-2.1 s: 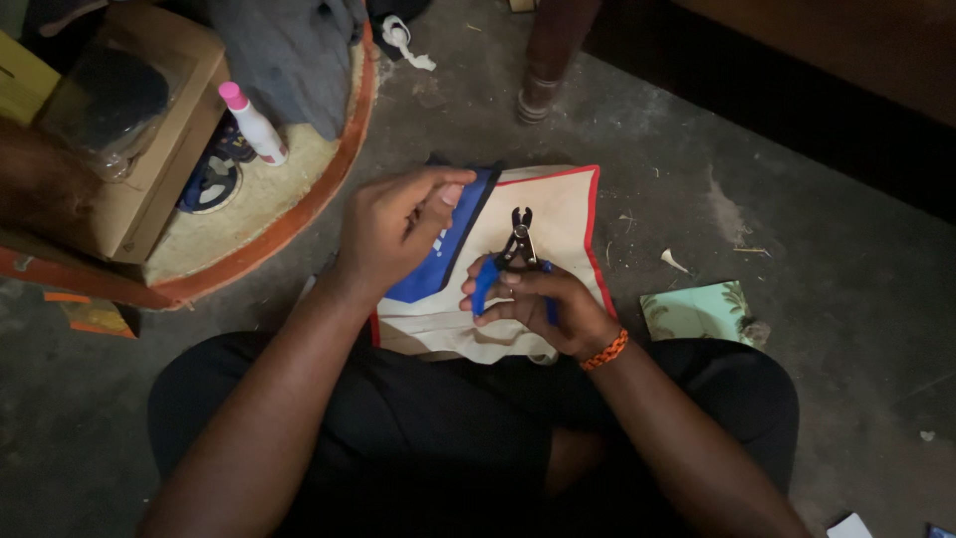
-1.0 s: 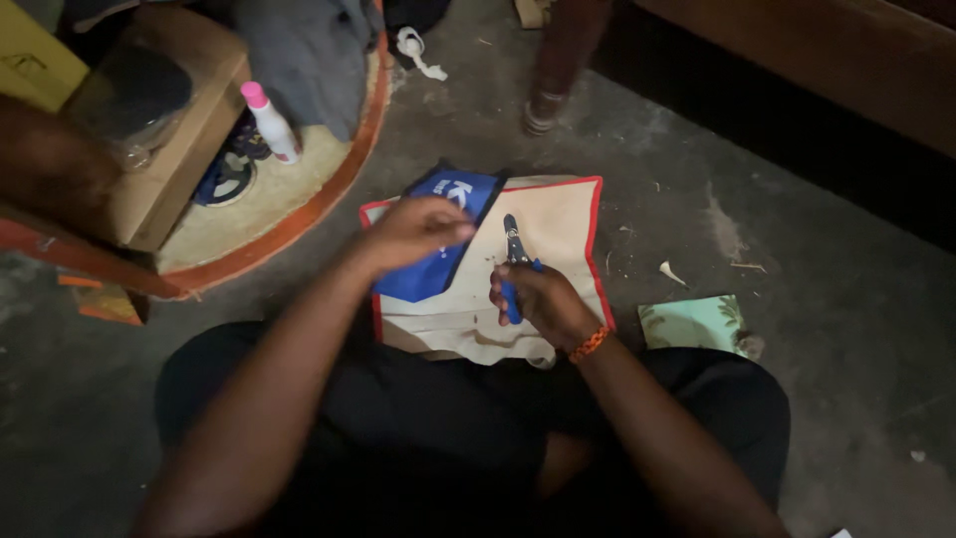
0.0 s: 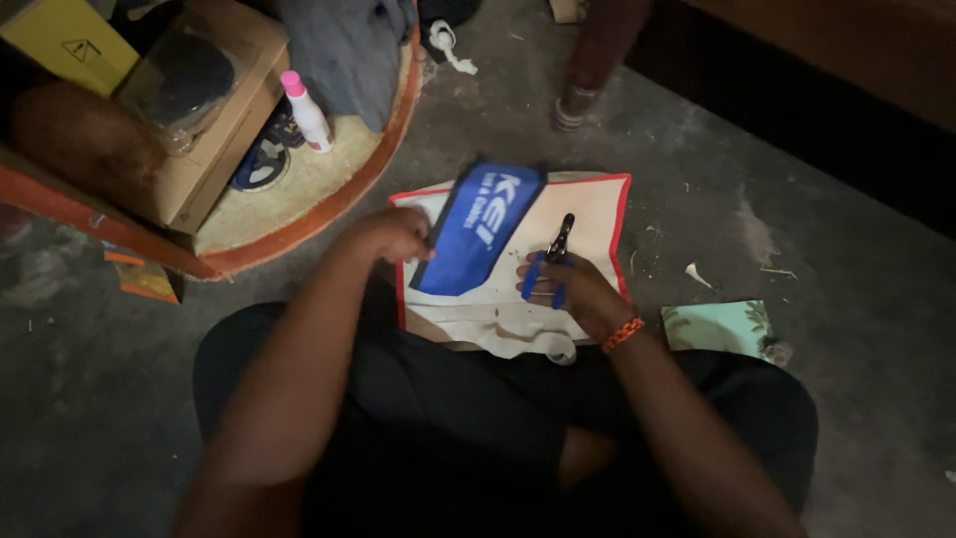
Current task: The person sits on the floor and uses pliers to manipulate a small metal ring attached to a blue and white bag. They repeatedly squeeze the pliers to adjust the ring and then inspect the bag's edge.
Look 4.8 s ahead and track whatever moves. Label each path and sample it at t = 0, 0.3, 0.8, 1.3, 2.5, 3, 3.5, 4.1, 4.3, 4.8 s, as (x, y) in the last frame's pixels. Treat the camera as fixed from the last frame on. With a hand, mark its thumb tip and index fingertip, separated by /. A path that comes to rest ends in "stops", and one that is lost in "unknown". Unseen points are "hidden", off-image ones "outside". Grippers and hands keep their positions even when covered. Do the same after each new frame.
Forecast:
blue-handled pliers: (553, 257) (597, 228) (565, 258) (644, 222) (769, 199) (769, 200) (771, 201) (690, 197) (646, 209) (694, 203)
blue tool pouch with snap flap: (478, 229) (501, 200) (521, 189) (567, 206) (591, 250) (579, 215) (581, 213) (547, 238) (538, 240) (503, 229)
left hand: (431, 258)/(415, 253) (459, 201)/(458, 183) (509, 212)/(477, 142) (547, 236)/(549, 159) (505, 285)/(515, 265) (470, 219)/(477, 206) (462, 199)/(468, 193) (449, 264)/(458, 210) (531, 254)/(530, 166) (513, 170)/(514, 163)
right hand: (540, 263)/(530, 259) (576, 246)/(573, 233) (537, 260)/(566, 214) (595, 237)/(608, 214) (726, 199)/(735, 183) (720, 204)/(734, 189) (719, 202)/(735, 189) (639, 214)/(653, 196) (597, 230)/(606, 206) (680, 196)/(655, 189)

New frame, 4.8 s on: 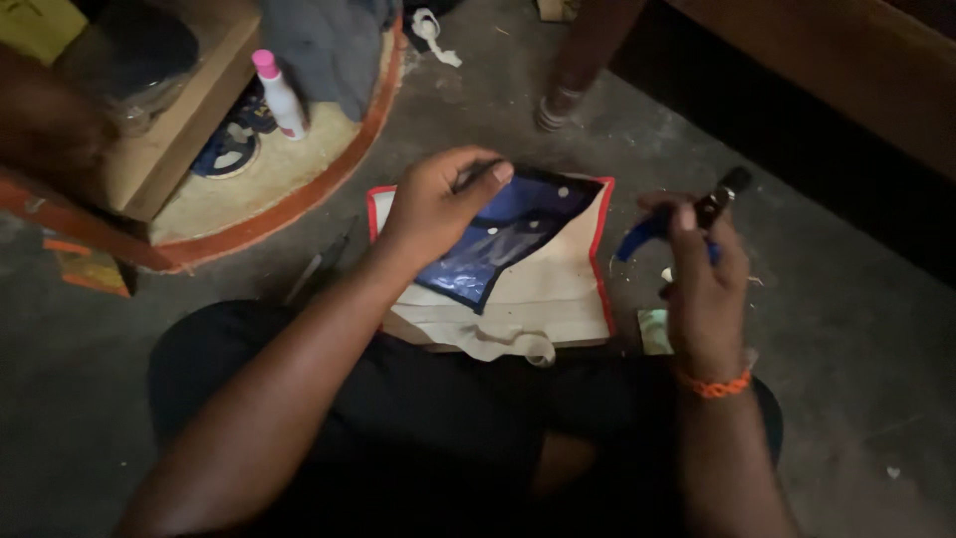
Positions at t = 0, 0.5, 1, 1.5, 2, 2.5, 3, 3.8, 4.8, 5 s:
blue-handled pliers: (696, 214) (639, 217) (613, 195) (617, 210) hidden hidden hidden hidden hidden hidden
blue tool pouch with snap flap: (505, 236) (509, 236) (530, 256) (522, 259) (512, 248) (517, 233) (539, 224) (521, 243) stops
left hand: (509, 170)/(508, 163) (505, 171)/(519, 170) (527, 182)/(556, 192) (525, 188)/(555, 200) (503, 166)/(535, 174) (486, 154)/(521, 160) (511, 212)/(515, 180) (467, 206)/(510, 195) (521, 217)/(515, 200) (521, 219)/(511, 199)
right hand: (683, 206)/(655, 197) (636, 215)/(678, 188) (631, 199)/(641, 181) (616, 220)/(656, 181) (545, 238)/(565, 212) (559, 245)/(575, 189) (577, 207)/(581, 185) (605, 216)/(577, 202) (557, 225)/(564, 201) (556, 225)/(569, 191)

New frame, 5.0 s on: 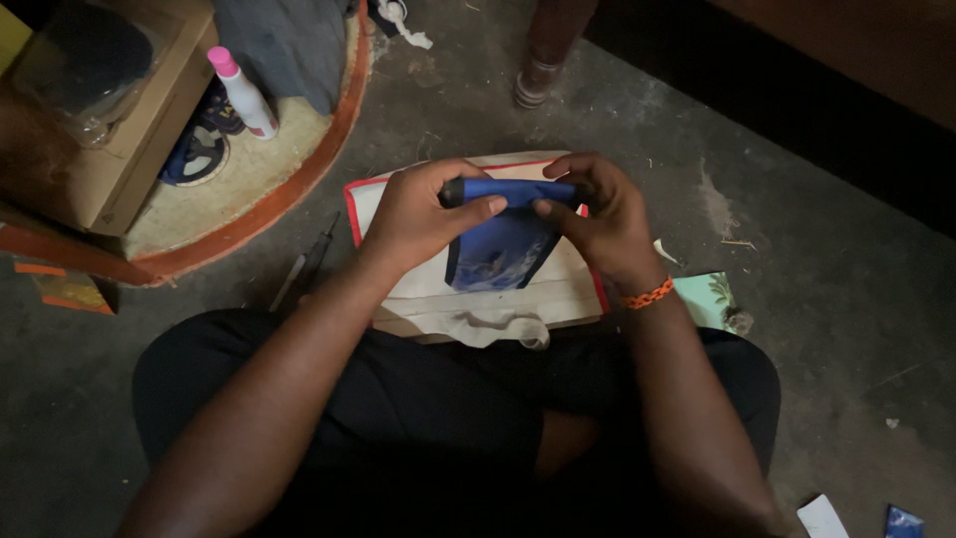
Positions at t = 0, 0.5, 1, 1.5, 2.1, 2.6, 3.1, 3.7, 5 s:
left hand: (502, 206)/(492, 186) (496, 203)/(490, 189) (495, 200)/(490, 191) (496, 204)/(488, 190) (486, 196)/(477, 185) (487, 191)/(476, 180) (491, 201)/(484, 188) stops
right hand: (540, 210)/(552, 174) (537, 206)/(535, 202) (535, 208)/(535, 198) (536, 219)/(539, 179) (542, 209)/(593, 181) (541, 199)/(561, 195) (547, 195)/(561, 187) stops

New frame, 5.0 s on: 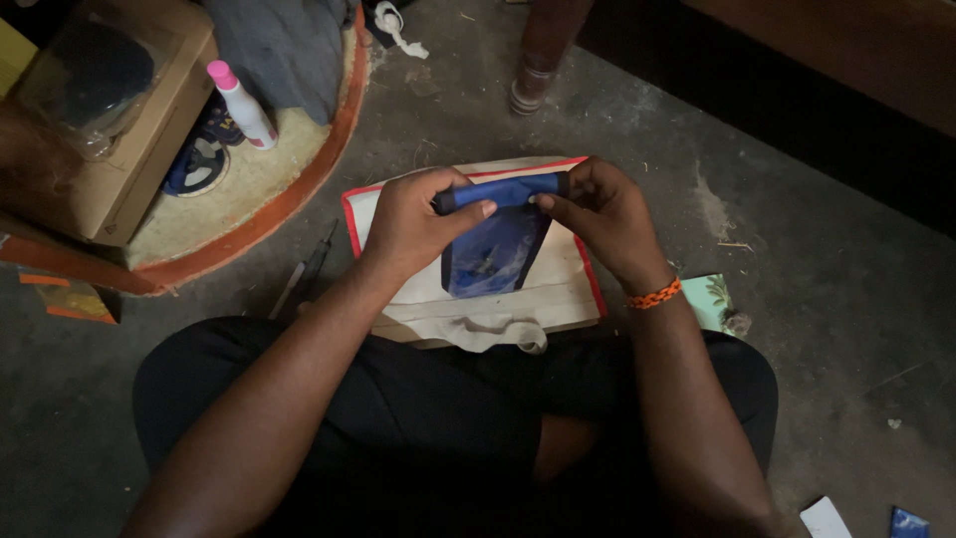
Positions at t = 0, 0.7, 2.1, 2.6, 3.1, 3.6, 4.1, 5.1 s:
right hand: (545, 202)/(557, 194) (548, 200)/(560, 195) (543, 203)/(562, 201) (541, 201)/(555, 195) (545, 204)/(558, 199) (543, 199)/(557, 195) (539, 206)/(553, 170) (531, 218)/(542, 180)

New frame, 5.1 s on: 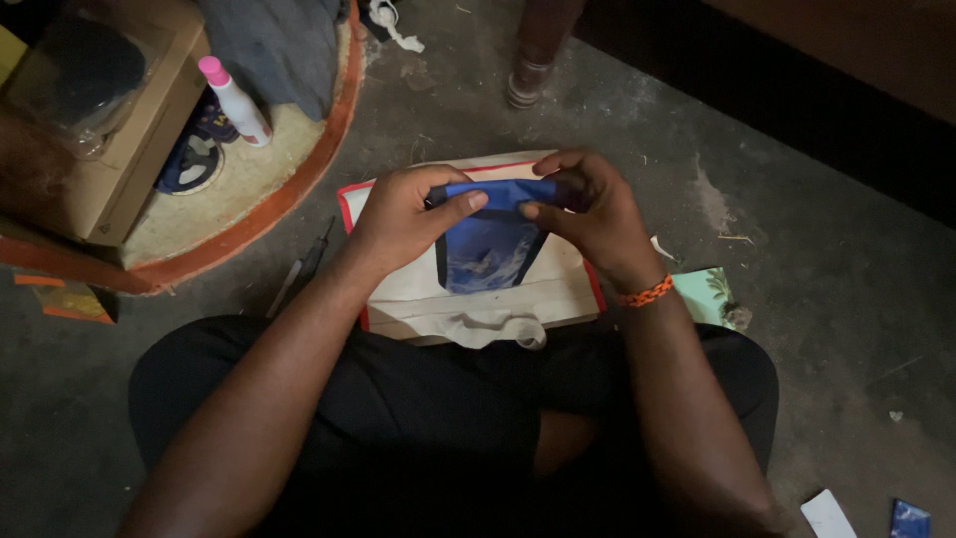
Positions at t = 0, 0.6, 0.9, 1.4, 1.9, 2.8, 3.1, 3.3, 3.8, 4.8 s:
blue tool pouch with snap flap: (491, 235) (492, 236) (495, 236) (491, 237) (491, 237) (477, 228) (473, 244) (473, 242) (490, 230) (487, 233)
left hand: (483, 200)/(480, 198) (483, 202)/(480, 198) (486, 204)/(485, 200) (481, 206)/(478, 202) (481, 208)/(480, 204) (453, 176)/(461, 163) (459, 180)/(466, 173) (454, 176)/(464, 172) (475, 185)/(481, 176) (479, 205)/(483, 179)
right hand: (530, 213)/(541, 173) (531, 207)/(548, 176) (532, 204)/(567, 169) (529, 219)/(547, 177) (522, 209)/(554, 178) (535, 208)/(527, 177) (545, 178)/(537, 196) (552, 215)/(542, 179) (537, 182)/(529, 197) (533, 201)/(509, 201)

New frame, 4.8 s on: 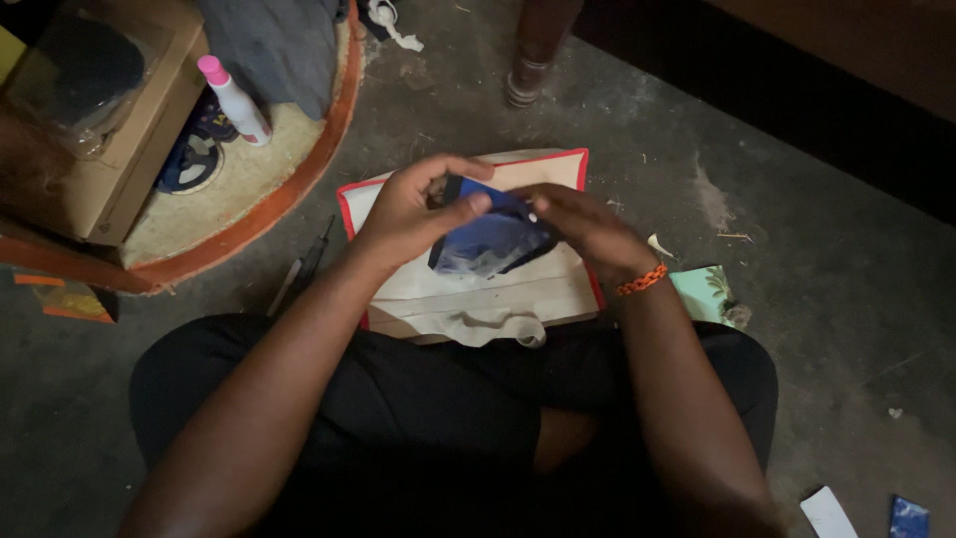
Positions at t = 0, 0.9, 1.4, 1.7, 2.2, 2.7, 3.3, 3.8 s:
blue tool pouch with snap flap: (490, 232) (739, 114) (748, 125) (602, 353) (512, 246) (520, 198) hidden hidden
white canvas bag with red trim: (469, 248) (470, 245) (476, 217) (489, 192) (521, 198) (512, 208) (465, 155) (447, 126)
left hand: (481, 204)/(486, 177) (477, 349)/(488, 341) (465, 163)/(459, 161) (483, 149)/(478, 142) (527, 178)/(526, 162) (469, 114)/(461, 101) (324, 99)/(301, 53) (253, 127)/(217, 90)
right hand: (536, 200)/(512, 199) (707, 141)/(707, 142) (748, 137)/(741, 134) (597, 293)/(578, 279) (594, 186)/(576, 168) (614, 243)/(663, 188) (580, 128)/(604, 138) (595, 53)/(607, 63)

